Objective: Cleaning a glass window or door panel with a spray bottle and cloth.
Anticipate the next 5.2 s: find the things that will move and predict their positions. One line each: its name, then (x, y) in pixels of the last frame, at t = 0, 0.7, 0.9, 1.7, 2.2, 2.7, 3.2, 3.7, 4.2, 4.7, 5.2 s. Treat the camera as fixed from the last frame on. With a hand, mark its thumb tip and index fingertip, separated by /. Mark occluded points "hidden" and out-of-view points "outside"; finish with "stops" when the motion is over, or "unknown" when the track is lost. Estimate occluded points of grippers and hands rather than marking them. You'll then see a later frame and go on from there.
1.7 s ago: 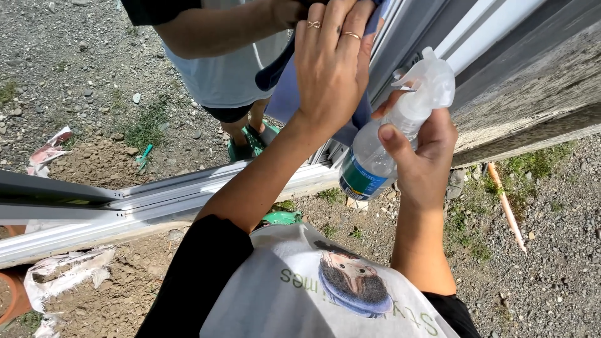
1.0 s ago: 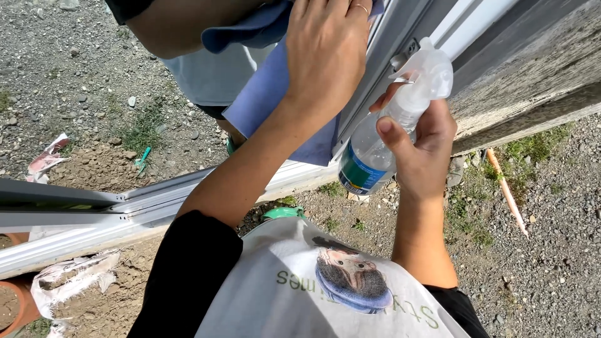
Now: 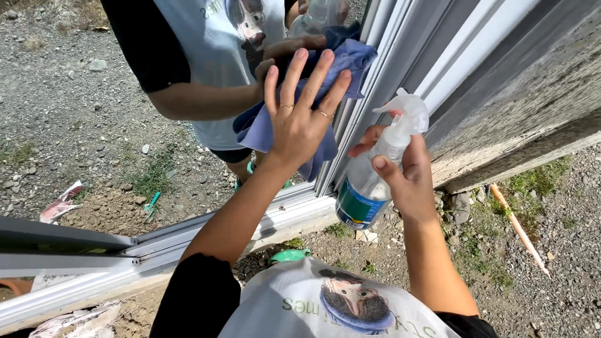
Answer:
clear spray bottle with blue-green label: (379, 167) (374, 176) (372, 180) (371, 171) (361, 159) (350, 156) (337, 140) (334, 122) (332, 119) (342, 129) (346, 146)
blue cleaning cloth: (305, 101) (344, 84) (328, 117) (333, 121) (317, 149) (306, 130) (299, 113) (304, 96) (315, 92) (332, 97) (326, 104)
left hand: (332, 96)/(348, 74) (360, 105)/(365, 73) (347, 129)/(358, 108) (345, 117)/(344, 83) (339, 96)/(329, 72) (333, 90)/(334, 60) (332, 110)/(336, 73) (339, 84)/(344, 44) (345, 81)/(340, 39) (329, 85)/(332, 62) (343, 87)/(343, 72)
right hand: (374, 157)/(388, 113) (366, 165)/(380, 129) (363, 169)/(378, 131) (363, 164)/(378, 132) (353, 153)/(371, 124) (342, 146)/(362, 115) (326, 126)/(344, 97) (324, 111)/(347, 92) (323, 106)/(350, 86) (335, 116)/(356, 89) (340, 131)/(357, 104)

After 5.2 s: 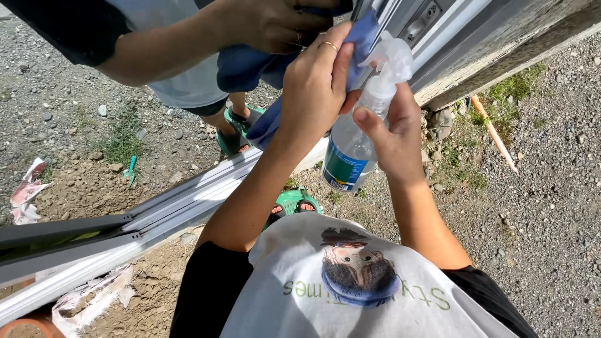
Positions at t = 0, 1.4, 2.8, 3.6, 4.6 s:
clear spray bottle with blue-green label: (361, 124) (372, 130) (382, 139) (378, 145) (364, 148)
blue cleaning cloth: (329, 70) (286, 101) (326, 95) (334, 78) hidden
left hand: (349, 45)/(348, 22) (364, 38)/(366, 2) (353, 77)/(359, 35) (357, 46)/(358, 19) unknown
right hand: (355, 109)/(369, 65) (364, 115)/(374, 77) (376, 125)/(389, 84) (374, 134)/(392, 91) (357, 134)/(368, 92)

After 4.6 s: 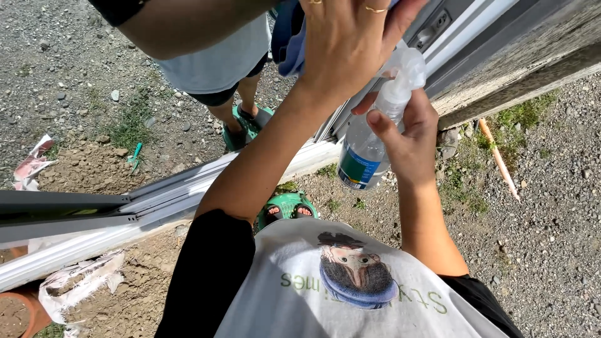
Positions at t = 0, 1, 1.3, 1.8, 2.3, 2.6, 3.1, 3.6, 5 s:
clear spray bottle with blue-green label: (374, 127) (427, 117) (401, 116) (416, 103) (430, 111) (417, 118) (394, 140) (373, 158) (211, 220)
blue cleaning cloth: hidden outside outside outside outside outside outside (366, 19) (190, 60)
right hand: (369, 110)/(383, 72) (423, 94)/(458, 21) (395, 96)/(424, 25) (417, 72)/outside (432, 87)/outside (406, 98)/(432, 29) (380, 131)/(394, 78) (364, 150)/(377, 106) (186, 226)/(176, 163)

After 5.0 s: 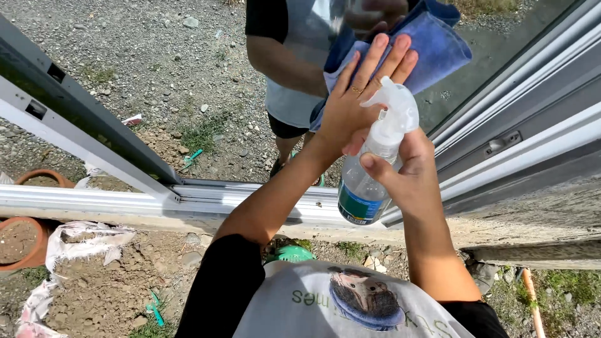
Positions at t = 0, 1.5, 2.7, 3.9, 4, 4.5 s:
clear spray bottle with blue-green label: (374, 161) (319, 147) (397, 89) (386, 103) (388, 101) (390, 106)
blue cleaning cloth: (399, 61) (260, 90) (402, 45) (383, 60) (384, 61) (390, 64)
sliding glass window panel: (272, 89) (272, 89) (272, 89) (296, 56) stops
left hand: (391, 93)/(403, 48) (247, 83)/(221, 61) (423, 67)/(416, 28) (418, 75)/(412, 37) (418, 76)/(412, 37) (420, 77)/(417, 38)
right hand: (360, 155)/(371, 113) (302, 138)/(303, 101) (448, 52)/(456, 47) (458, 65)/(460, 71) (460, 64)/(460, 71) unknown

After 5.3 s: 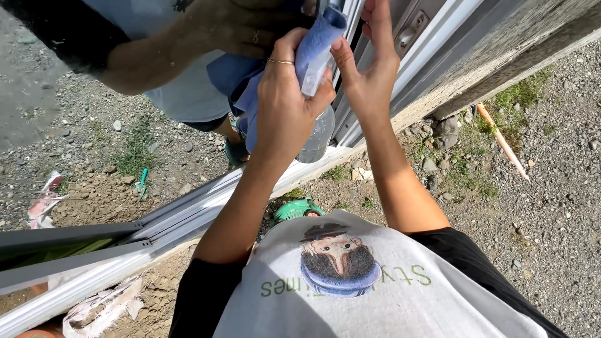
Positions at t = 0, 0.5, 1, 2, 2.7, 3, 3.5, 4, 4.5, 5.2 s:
clear spray bottle with blue-green label: (316, 117) (314, 121) (317, 126) (325, 123) (325, 130) (332, 136) (337, 148) (226, 204) (157, 273) (72, 283)
blue cleaning cloth: (296, 66) (292, 71) (295, 75) (306, 72) (309, 70) (319, 80) (314, 93) (159, 169) outside outside
sliding glass window panel: (169, 99) (164, 99) (171, 99) (195, 104) (190, 109) (182, 120) (189, 70) stops
left hand: (330, 73)/(305, 32) (332, 79)/(308, 37) (332, 83)/(309, 44) (339, 81)/(312, 49) (344, 76)/(324, 30) (365, 86)/(351, 27) (360, 101)/(341, 62) (236, 153)/(138, 137) outside outside
right hand: (329, 40)/outside (335, 39)/(345, 19) (337, 44)/(343, 36) (317, 65)/(360, 20) (335, 66)/(356, 61) (357, 71)/(375, 75) (354, 85)/(376, 78) (200, 191)/(201, 123) (133, 286)/(79, 248) (41, 293)/outside

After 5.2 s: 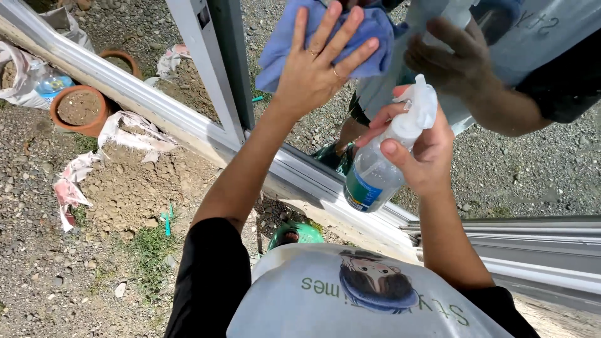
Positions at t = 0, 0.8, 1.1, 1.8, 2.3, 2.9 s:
clear spray bottle with blue-green label: (383, 155) (354, 124) (348, 110) (343, 82) (358, 101) (327, 107)
blue cleaning cloth: (321, 47) (265, 18) (314, 39) outside outside outside
left hand: (355, 55)/(360, 18) outside (335, 66)/(296, 31) outside (341, 16)/outside outside
right hand: (384, 144)/(397, 91) (357, 115)/(371, 61) (355, 99)/(368, 46) (345, 59)/(357, 18) (369, 80)/(396, 14) (316, 62)/outside

